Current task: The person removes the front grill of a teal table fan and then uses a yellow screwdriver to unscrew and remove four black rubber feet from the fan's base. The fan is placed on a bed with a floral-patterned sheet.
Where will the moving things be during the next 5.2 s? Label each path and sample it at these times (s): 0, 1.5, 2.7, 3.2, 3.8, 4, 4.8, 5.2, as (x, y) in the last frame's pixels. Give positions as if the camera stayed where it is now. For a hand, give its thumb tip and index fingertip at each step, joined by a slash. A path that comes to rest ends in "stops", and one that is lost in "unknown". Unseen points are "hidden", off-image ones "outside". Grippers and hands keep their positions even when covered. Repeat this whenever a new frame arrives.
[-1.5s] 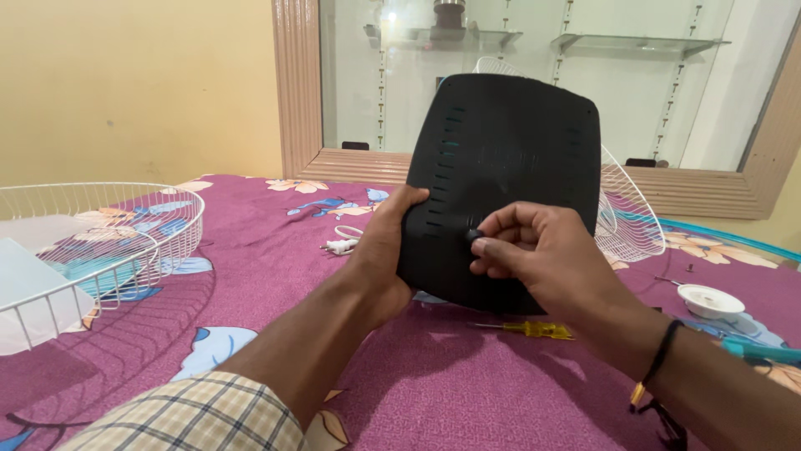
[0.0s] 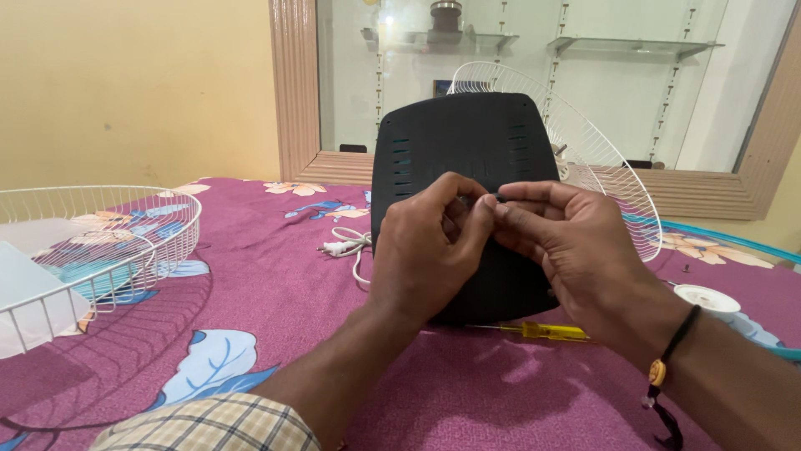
black rubber foot: (494, 198) (489, 174) (503, 190) (561, 174) (559, 237) (568, 252) (605, 315) (605, 315)
small silver screw: hidden hidden hidden (480, 176) (499, 193) (512, 204) (576, 235) (619, 266)
left hand: (492, 201)/(481, 202) (484, 175)/(484, 174) (488, 189)/(497, 180) (477, 179)/(477, 168) (494, 194)/(494, 190) (508, 206)/(507, 201) (576, 242)/(581, 228) (607, 251)/(619, 216)
right hand: (507, 205)/(502, 193) (501, 190)/(493, 176) (515, 190)/(515, 180) (575, 168)/(561, 168) (575, 236)/(560, 239) (610, 274)/(615, 277) (633, 271)/(632, 256) (648, 263)/(632, 274)

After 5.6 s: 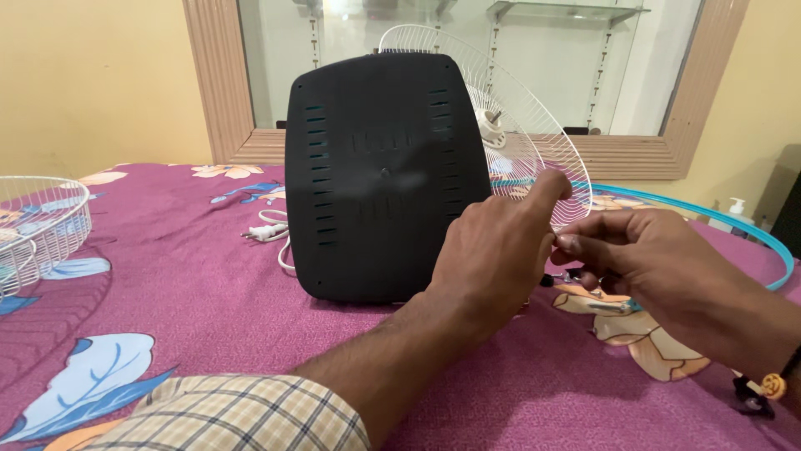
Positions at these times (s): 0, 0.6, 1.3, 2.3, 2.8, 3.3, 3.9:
table fan with black base: (387, 178) (387, 178) (387, 178) (386, 178) (387, 163) (394, 140) (399, 116)
yellow screwdriver: (475, 301) (475, 301) (475, 301) (484, 245) (477, 220) (485, 170) (484, 165)
left hand: (542, 227)/(552, 193) (446, 194)/(467, 152) (423, 174)/(427, 119) (348, 185)/(354, 205) (352, 182)/(360, 197) (322, 155)/(381, 165) (351, 176)/(382, 178)
right hand: (566, 239)/(565, 256) (549, 284)/(548, 278) (531, 265)/(531, 261) (517, 248)/(507, 249) (521, 209)/(497, 236) (536, 184)/(515, 198) (527, 177)/(508, 184)

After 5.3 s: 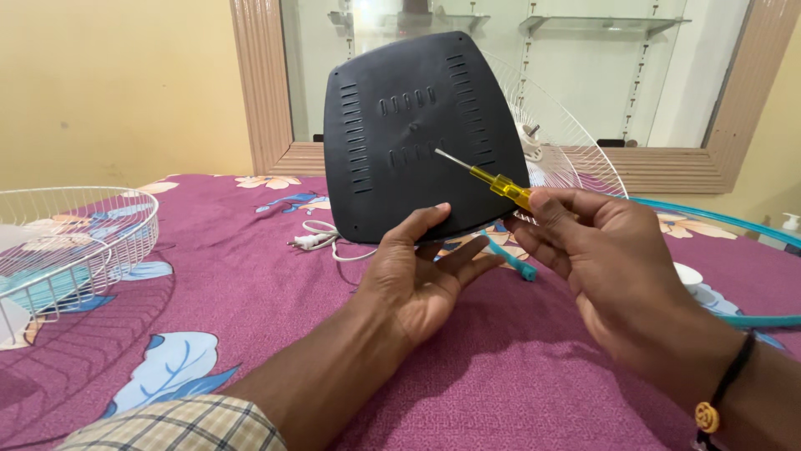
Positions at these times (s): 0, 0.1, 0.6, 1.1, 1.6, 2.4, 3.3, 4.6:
table fan with black base: (423, 138) (428, 132) (428, 125) (417, 126) (422, 127) (411, 120) (416, 122) (433, 122)
yellow screwdriver: (498, 184) (502, 185) (493, 190) (493, 191) (584, 176) (566, 160) (554, 163) (523, 158)
left hand: (444, 207)/(450, 216) (445, 200)/(453, 209) (442, 188)/(442, 200) (450, 183)/(457, 193) (448, 196)/(448, 201) (430, 180)/(432, 187) (436, 186)/(432, 195) (446, 193)/(433, 195)
right hand: (543, 195)/(522, 200) (544, 196)/(522, 203) (535, 203)/(511, 208) (539, 205)/(516, 211) (617, 164)/(604, 167) (580, 140)/(578, 147) (560, 171)/(559, 153) (511, 172)/(520, 157)

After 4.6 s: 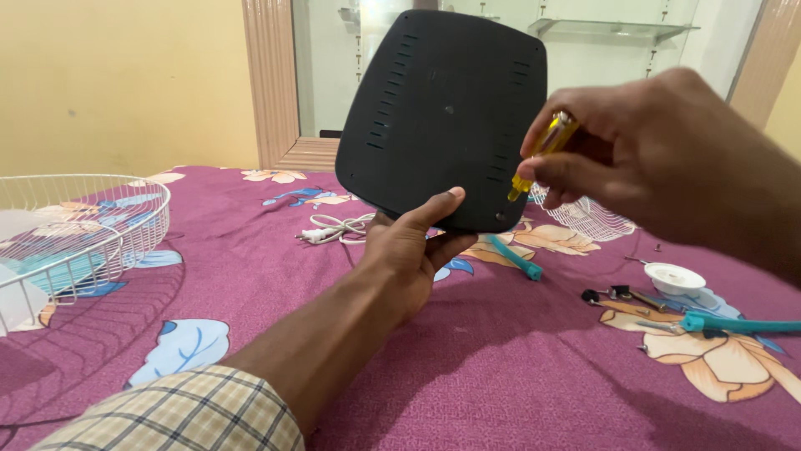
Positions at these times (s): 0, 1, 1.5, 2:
yellow screwdriver: (538, 158) (551, 196) (546, 195) (550, 186)
right hand: (526, 171)/(534, 158) (533, 203)/(555, 190) (524, 199)/(555, 198) (537, 197)/(540, 187)

